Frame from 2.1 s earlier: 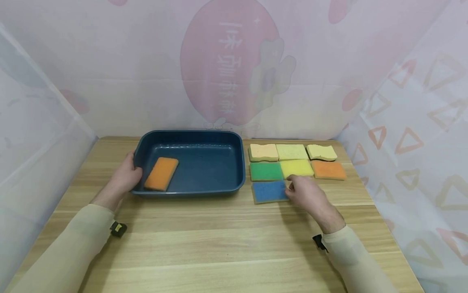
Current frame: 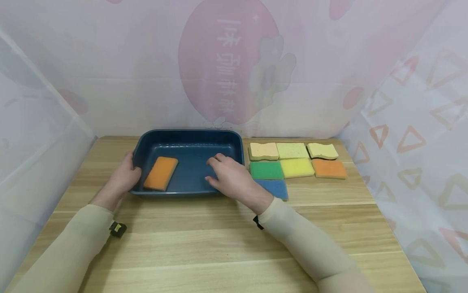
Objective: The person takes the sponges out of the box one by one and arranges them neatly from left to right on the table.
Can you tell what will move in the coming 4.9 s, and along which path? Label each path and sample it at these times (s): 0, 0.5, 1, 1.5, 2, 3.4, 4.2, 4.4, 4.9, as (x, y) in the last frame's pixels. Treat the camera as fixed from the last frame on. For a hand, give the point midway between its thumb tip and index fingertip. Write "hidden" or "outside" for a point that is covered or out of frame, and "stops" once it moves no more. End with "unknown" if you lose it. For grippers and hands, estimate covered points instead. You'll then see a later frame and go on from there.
orange sponge: (160, 173) (160, 173) (160, 173) (159, 172) (168, 171) (180, 166) (187, 158) (189, 157) (200, 155)
right hand: (201, 172) (179, 175) (161, 175) (149, 179) (159, 178) (173, 176) (184, 161) (188, 161) (200, 159)

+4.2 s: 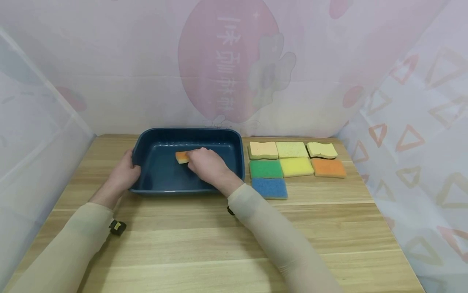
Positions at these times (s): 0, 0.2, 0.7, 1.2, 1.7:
orange sponge: (186, 157) (189, 156) (200, 153) (212, 149) hidden
right hand: (183, 160) (187, 159) (200, 158) (211, 148) unknown

